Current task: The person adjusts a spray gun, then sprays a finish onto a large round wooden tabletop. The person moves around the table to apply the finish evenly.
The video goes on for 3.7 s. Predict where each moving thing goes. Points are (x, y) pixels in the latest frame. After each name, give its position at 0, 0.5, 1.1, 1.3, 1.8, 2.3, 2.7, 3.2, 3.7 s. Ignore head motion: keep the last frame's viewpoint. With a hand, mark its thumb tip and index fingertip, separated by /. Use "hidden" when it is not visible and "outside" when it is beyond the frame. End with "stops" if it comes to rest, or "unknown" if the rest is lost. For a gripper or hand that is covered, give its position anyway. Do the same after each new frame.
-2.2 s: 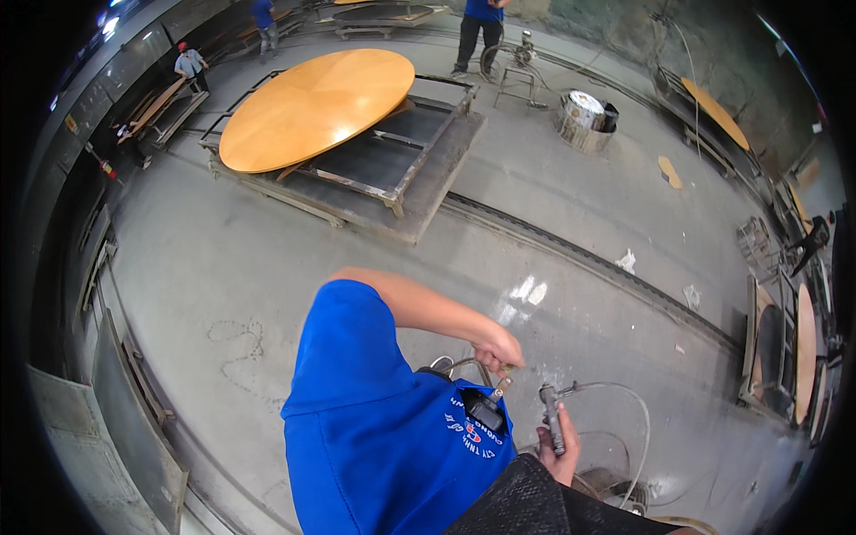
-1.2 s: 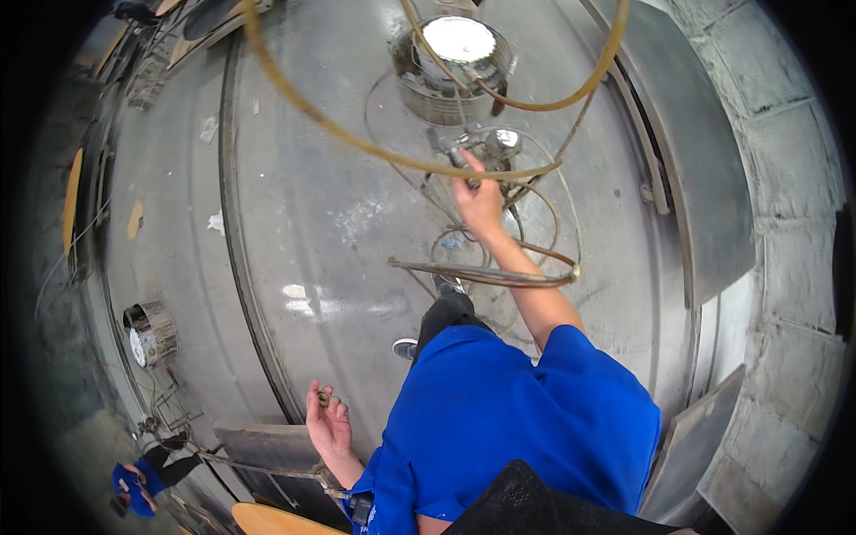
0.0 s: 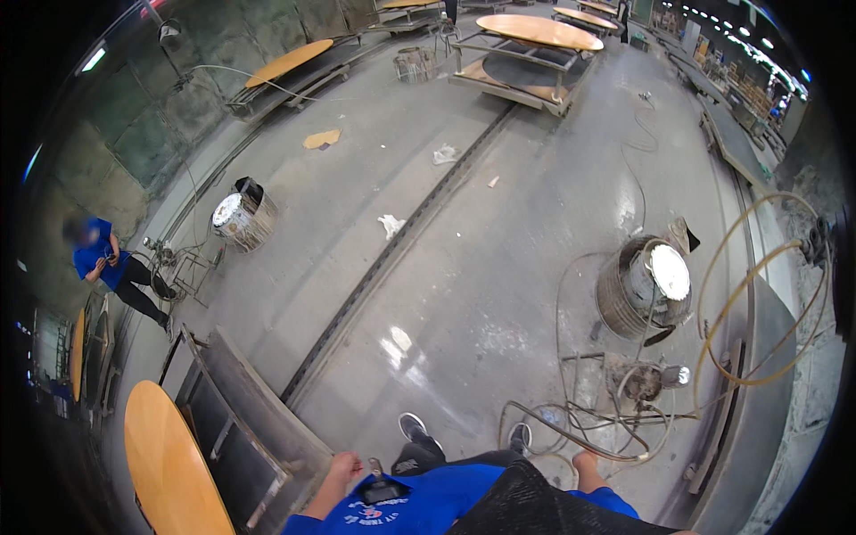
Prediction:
small brass nozzle cap: hidden (344, 401) (341, 275) (339, 221) (338, 165) (338, 108) (358, 80) hidden hidden
left hand: (355, 453)/(357, 454) (334, 393)/(346, 392) (335, 274)/(347, 280) (334, 223)/(342, 229) (336, 167)/(341, 170) (336, 109)/(339, 112) (355, 84)/(357, 85) (349, 48)/(351, 48) (400, 43)/(402, 45)
right hand: (575, 456)/(582, 452) (396, 385)/(399, 372) (336, 280)/(336, 272) (335, 227)/(334, 221) (338, 166)/(337, 164) (333, 106)/(337, 107) (353, 77)/(356, 77) (412, 93)/(417, 94) (439, 110)/(438, 114)

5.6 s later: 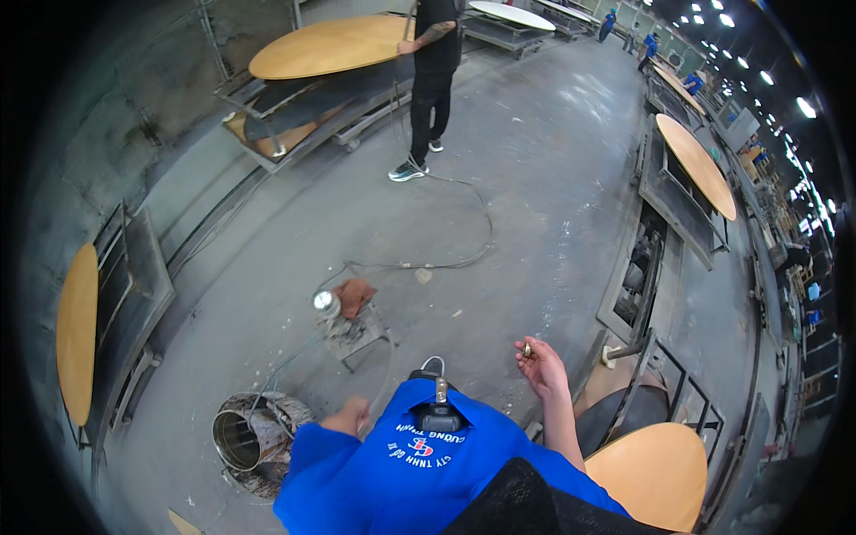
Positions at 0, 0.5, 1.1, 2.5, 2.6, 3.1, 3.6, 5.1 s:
small brass nozzle cap: (527, 350) (600, 253) (587, 66) hidden hidden (466, 39) (475, 55) hidden
left hand: (366, 410)/(363, 412) (477, 226)/(474, 232) (461, 245)/(460, 253) (470, 115)/(472, 118) (462, 91)/(464, 95) outside/(483, 0) outside outside
right hand: (535, 340)/(527, 338) (606, 250)/(597, 250) (592, 62)/(581, 65) (507, 59)/(508, 65) (497, 55)/(497, 61) (461, 36)/(464, 40) (470, 53)/(474, 56) (476, 67)/(480, 69)

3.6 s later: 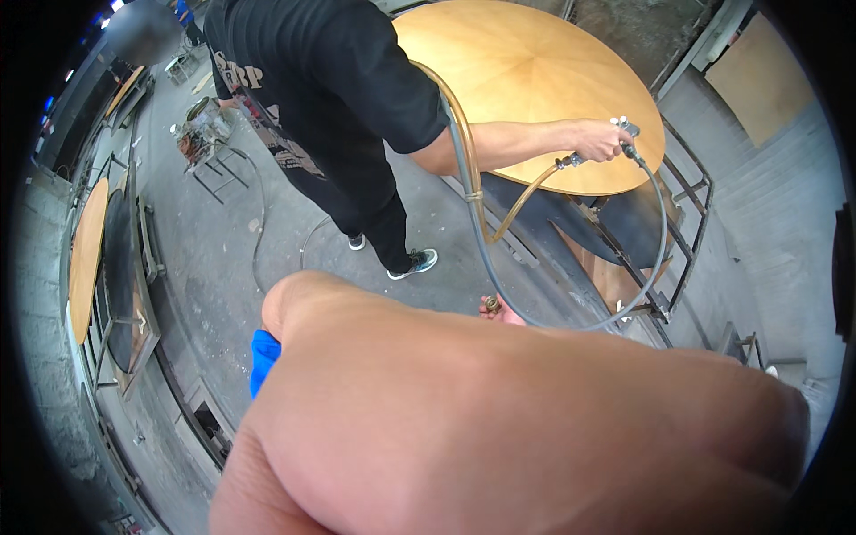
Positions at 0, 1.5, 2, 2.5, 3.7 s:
small brass nozzle cap: (490, 306) hidden (465, 331) (469, 325) (478, 337)
left hand: outside/(621, 501) (207, 329)/(310, 375) (346, 337)/(351, 341) (362, 332)/(362, 335) (362, 336)/(357, 330)
right hand: (498, 296)/(483, 303) (489, 320)/(478, 327) (465, 321)/(462, 323) (472, 314)/(465, 316) (479, 328)/(475, 331)

